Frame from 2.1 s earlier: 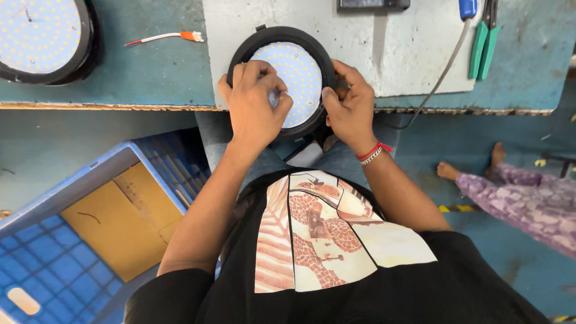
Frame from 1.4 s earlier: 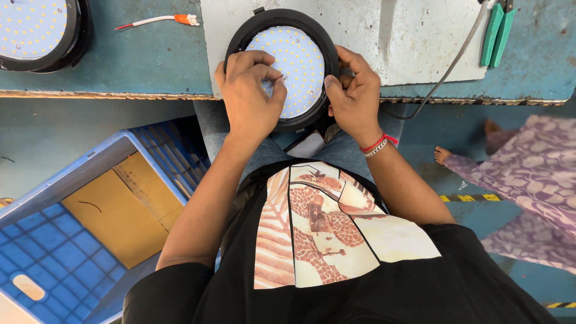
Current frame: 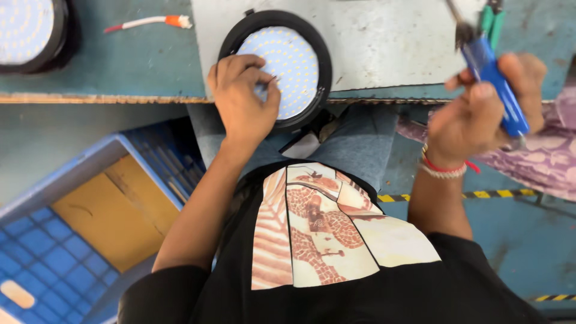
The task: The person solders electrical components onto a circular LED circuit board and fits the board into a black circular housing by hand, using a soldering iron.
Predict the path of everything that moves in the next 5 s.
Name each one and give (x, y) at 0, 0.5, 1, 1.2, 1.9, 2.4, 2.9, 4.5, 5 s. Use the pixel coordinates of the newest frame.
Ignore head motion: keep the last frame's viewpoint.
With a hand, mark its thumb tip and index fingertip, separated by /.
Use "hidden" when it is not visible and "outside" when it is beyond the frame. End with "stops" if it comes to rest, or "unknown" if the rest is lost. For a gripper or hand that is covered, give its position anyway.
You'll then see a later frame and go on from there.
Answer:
left hand: (272, 85)/(268, 84) (269, 83)/(266, 83) (272, 82)/(269, 82) (271, 82)/(268, 82) (274, 80)/(271, 81) (275, 84)/(273, 84) (277, 87)/(274, 85) (283, 87)/(281, 85) (270, 88)/(273, 81)
right hand: (490, 87)/(507, 58) (378, 124)/(379, 108) (366, 122)/(366, 107) (360, 125)/(358, 112) (396, 114)/(401, 99) (363, 122)/(365, 109) (369, 127)/(371, 112) (549, 13)/outside outside

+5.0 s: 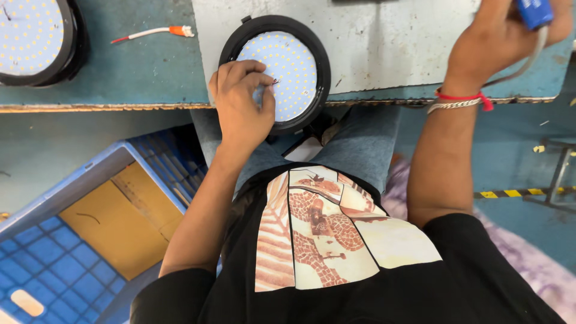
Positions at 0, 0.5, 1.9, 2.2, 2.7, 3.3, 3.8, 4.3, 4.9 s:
left hand: (267, 92)/(270, 85) (236, 86)/(225, 63) (288, 64)/(273, 58) (281, 59)/(268, 52) (282, 68)/(275, 60) (279, 70)/(282, 65) (284, 74)/(281, 69) (285, 75)/(280, 72) (286, 73)/(284, 69)
right hand: outside outside (290, 119)/(286, 115) (337, 101)/(335, 103) (328, 44)/(334, 28) (325, 59)/(328, 44) (328, 61)/(331, 47) (332, 64)/(336, 47) (330, 66)/(337, 46)

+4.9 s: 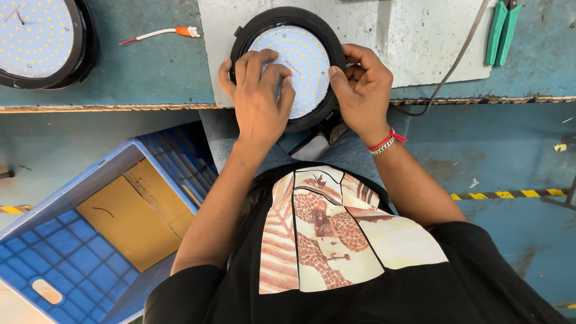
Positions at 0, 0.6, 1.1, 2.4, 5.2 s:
left hand: (287, 81)/(284, 77) (290, 84)/(288, 80) (301, 82)/(300, 78) (284, 79)/(281, 77) (276, 69)/(270, 71)
right hand: (332, 69)/(338, 49) (331, 71)/(335, 51) (342, 69)/(348, 51) (324, 65)/(327, 45) outside

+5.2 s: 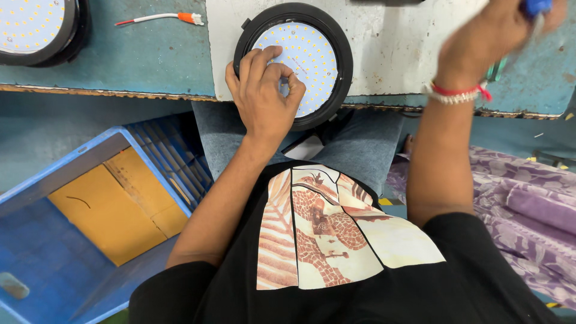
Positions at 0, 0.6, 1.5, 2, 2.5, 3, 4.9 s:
right hand: outside (415, 120)/(422, 106) (383, 119)/(381, 107) (390, 116)/(392, 107) (385, 117)/(386, 104) (544, 90)/(569, 74) (399, 82)/(412, 68)

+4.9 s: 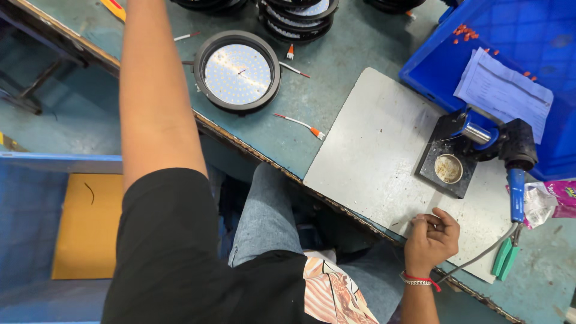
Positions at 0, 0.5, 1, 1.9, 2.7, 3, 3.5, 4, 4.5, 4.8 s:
right hand: (423, 217)/(436, 211) (423, 218)/(435, 212) (423, 213)/(431, 212) (436, 221)/(448, 215) (446, 229)/(464, 223) (450, 230)/(469, 220) (405, 233)/(408, 206) (387, 234)/(394, 219) (390, 228)/(396, 215) (383, 223)/(392, 210)

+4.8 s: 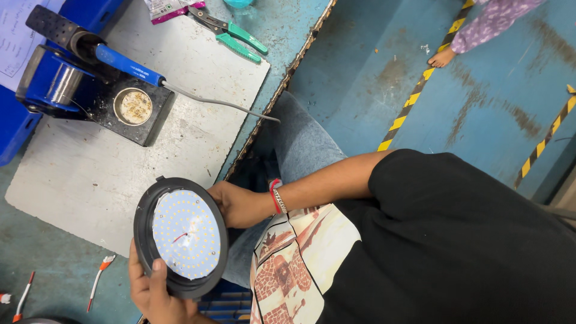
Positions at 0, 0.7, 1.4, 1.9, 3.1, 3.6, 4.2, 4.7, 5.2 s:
left hand: (161, 261)/(141, 236) (158, 252)/(136, 238) (133, 251)/(122, 234) (129, 248)/(121, 231) (159, 250)/(154, 255) (150, 253)/(147, 251) (169, 242)/(165, 241) (178, 234)/(174, 230) (176, 235)/(173, 234)
right hand: (206, 232)/(191, 221) (210, 229)/(200, 224) (218, 241)/(200, 235) (199, 216)/(187, 215) (181, 205)/(172, 196) (160, 201)/(154, 196) (171, 200)/(164, 194) stops

